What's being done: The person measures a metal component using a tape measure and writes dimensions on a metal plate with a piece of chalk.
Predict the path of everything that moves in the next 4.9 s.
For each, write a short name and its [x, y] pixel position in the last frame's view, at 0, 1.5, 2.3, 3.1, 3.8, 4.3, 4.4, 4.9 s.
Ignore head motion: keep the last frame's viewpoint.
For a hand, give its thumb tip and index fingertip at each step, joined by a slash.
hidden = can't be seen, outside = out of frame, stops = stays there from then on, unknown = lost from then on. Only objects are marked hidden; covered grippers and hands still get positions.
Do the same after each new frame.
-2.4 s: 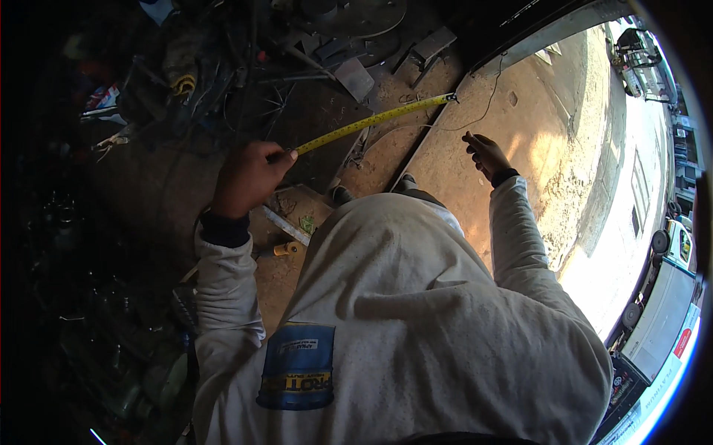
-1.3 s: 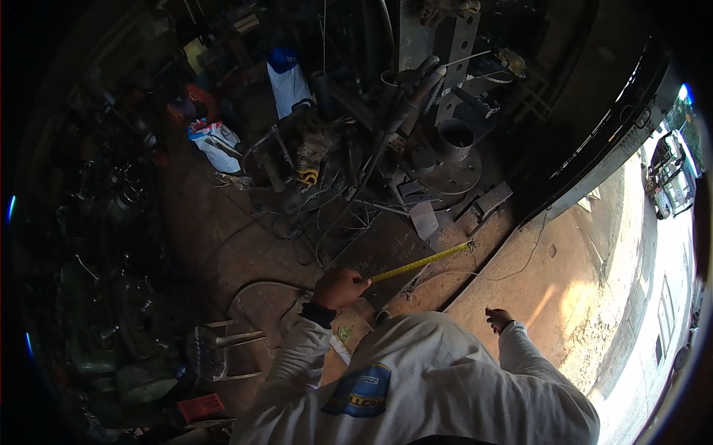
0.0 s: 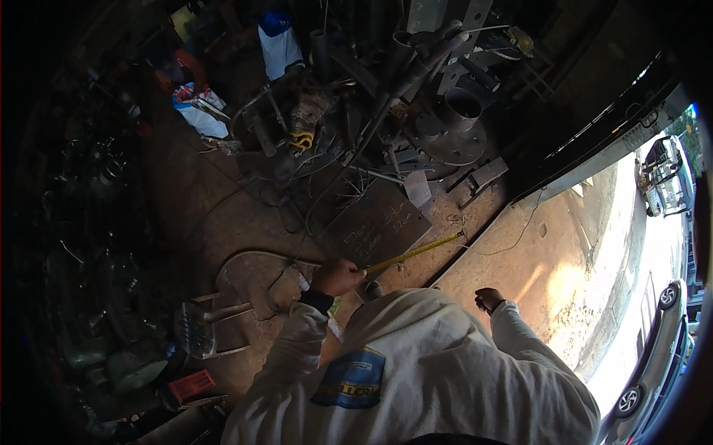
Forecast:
yellow tape measure: [403, 256] [403, 222] [350, 203] [292, 267] [286, 224] [324, 195] [329, 190] [341, 191]
thin metal rod: hidden hidden hidden hidden [307, 111] [339, 154] [339, 161] [346, 161]
left hand: [365, 272]/[355, 273] [371, 256]/[368, 262] [352, 255]/[350, 255] [310, 308]/[316, 313] [301, 266]/[313, 273] [334, 239]/[343, 245] [340, 240]/[350, 247] [349, 245]/[359, 253]
right hand: [477, 290]/[475, 294] [475, 289]/[468, 289] [423, 250]/[418, 250] [289, 148]/[296, 146] [317, 168]/[311, 169] [359, 225]/[354, 218] [364, 228]/[358, 220] [368, 229]/[362, 222]

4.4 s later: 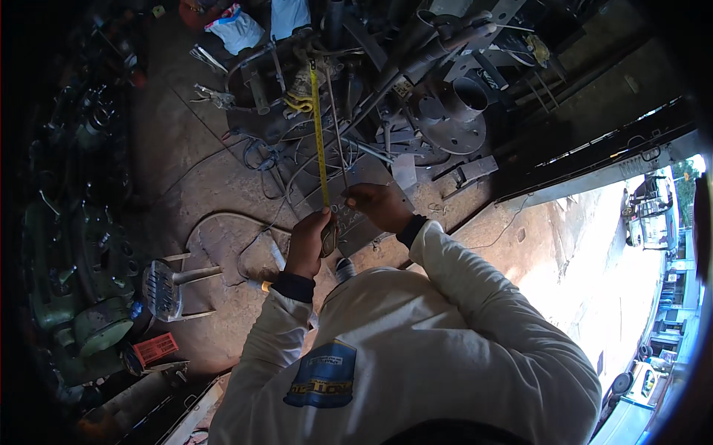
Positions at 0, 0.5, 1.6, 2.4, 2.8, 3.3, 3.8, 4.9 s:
yellow tape measure: [321, 156] [332, 159] [418, 133] [456, 155] [456, 156] [456, 151] [438, 126] [297, 224]
thin metal rod: [335, 128] [343, 129] [420, 139] hidden hidden hidden hidden [321, 116]
left hand: [324, 210]/[333, 218] [333, 216]/[341, 225] [370, 194]/[371, 196] [387, 190]/[379, 192] [386, 190]/[381, 189] [387, 188]/[378, 193] [367, 190]/[363, 193] [296, 262]/[303, 265]
right hand: [350, 201]/[345, 192] [355, 202]/[349, 194] [385, 182]/[374, 175] [412, 178]/[404, 161] [414, 176]/[406, 159] [411, 174]/[403, 159] [384, 179]/[378, 169] [325, 141]/[325, 138]

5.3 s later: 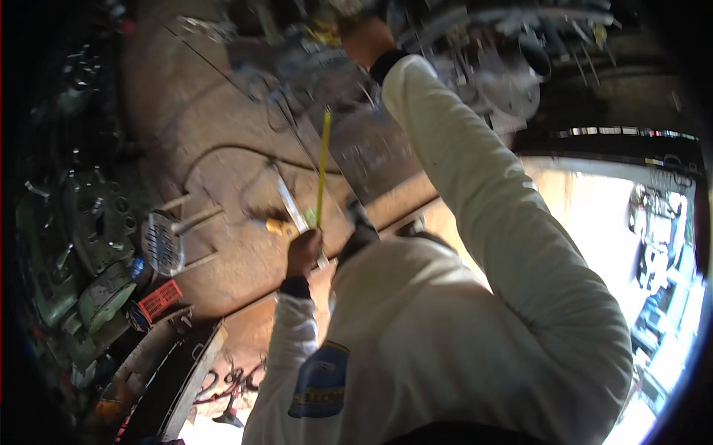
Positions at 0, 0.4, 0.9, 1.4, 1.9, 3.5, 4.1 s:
yellow tape measure: [321, 184] [364, 219] [387, 263] [390, 268] hidden hidden hidden
small piece of chalk: hidden [444, 203] [426, 185] [407, 168] [405, 169] [414, 164] [412, 163]
left hand: [316, 231]/[320, 239] [344, 249]/[341, 250] [387, 263]/[381, 253] [392, 268]/[389, 261] stops
right hand: [335, 32]/[340, 25] [441, 199]/[440, 204] [418, 174]/[417, 171] [409, 169]/[410, 167] [408, 169]/[410, 169] [415, 166]/[417, 161] [413, 164]/[416, 161]

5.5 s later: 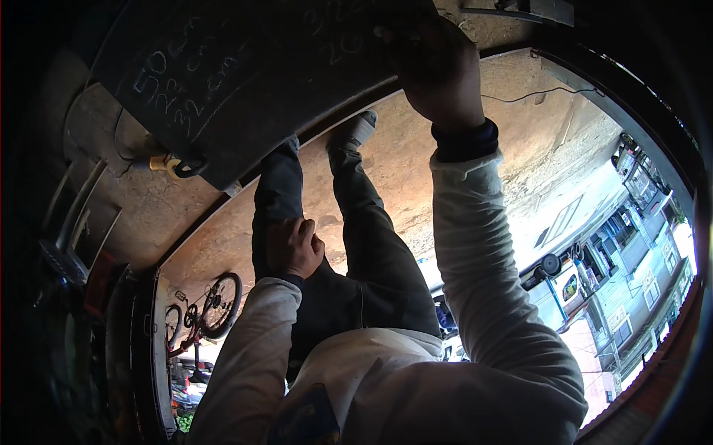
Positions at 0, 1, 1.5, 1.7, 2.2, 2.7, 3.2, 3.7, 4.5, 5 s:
small piece of chalk: [379, 32] [385, 25] hidden hidden hidden [361, 75] [353, 71] [350, 72] hidden hidden
left hand: [313, 236]/[311, 229] [314, 236]/[313, 228] [312, 237]/[311, 224] [312, 237]/[311, 224] [312, 235]/[310, 224] [315, 236]/[312, 228] [317, 237]/[315, 229] [314, 230]/[311, 224] [253, 257]/[242, 247] [252, 264]/[244, 261]
right hand: [397, 28]/[398, 3] [403, 30]/[399, 6] [405, 22]/outside [409, 19]/[410, 7] [453, 42]/[462, 27] [368, 85]/[367, 71] [359, 77]/[355, 68] [360, 81]/[361, 71] [382, 184]/[383, 188] [444, 188]/[437, 186]

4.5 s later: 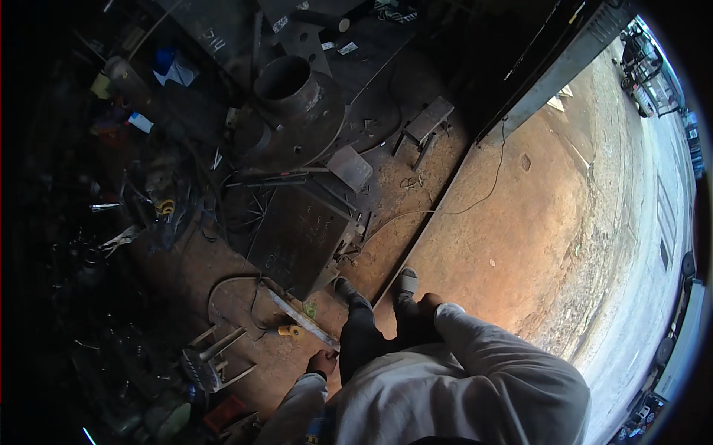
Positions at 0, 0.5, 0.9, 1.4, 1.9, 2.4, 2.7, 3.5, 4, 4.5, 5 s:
yellow tape measure: hidden hidden [345, 310] [370, 308] [373, 302] [382, 291] [375, 289] [265, 288] [249, 275] [249, 266] [256, 265]
left hand: [335, 357]/[329, 354] [328, 351]/[327, 356] [357, 312]/[341, 302] [385, 317]/[355, 283] [386, 311]/[371, 283] [368, 305]/[366, 297] [355, 308]/[354, 301] [224, 320]/[226, 317] [207, 307]/[210, 301] [207, 295]/[206, 300] [217, 292]/[214, 298]
right hand: [418, 303]/[423, 307] [455, 283]/[451, 285] [401, 282]/[399, 276] [379, 308]/[374, 305] [388, 300]/[389, 294] [409, 282]/[405, 275] [417, 267]/[414, 261] [349, 227]/[344, 210] [339, 211]/[338, 192] [342, 201]/[340, 182] [342, 209]/[343, 188]

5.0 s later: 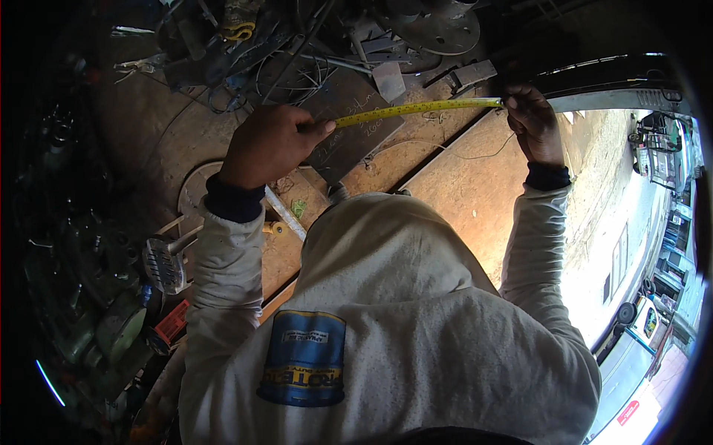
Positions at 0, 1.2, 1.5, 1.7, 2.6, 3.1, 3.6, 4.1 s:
yellow tape measure: [408, 109] [379, 113] [370, 113] [374, 111] [362, 144] [346, 228] [368, 242] [370, 246]
small piece of chalk: hidden hidden hidden hidden hidden [416, 175] [391, 153] [377, 142]
left hand: [328, 126]/[303, 137] [313, 134]/[294, 146] [305, 139]/[286, 152] [306, 137]/[289, 149] [316, 175]/[301, 184] [359, 231]/[340, 221] [371, 248]/[365, 233] [374, 251]/[367, 236]
right hand: [509, 101]/[505, 89] [464, 179]/[467, 165] [456, 210]/[452, 206] [454, 210]/[450, 207] [448, 199]/[446, 208] [416, 176]/[416, 178] [393, 157]/[391, 154] [380, 144]/[380, 142]

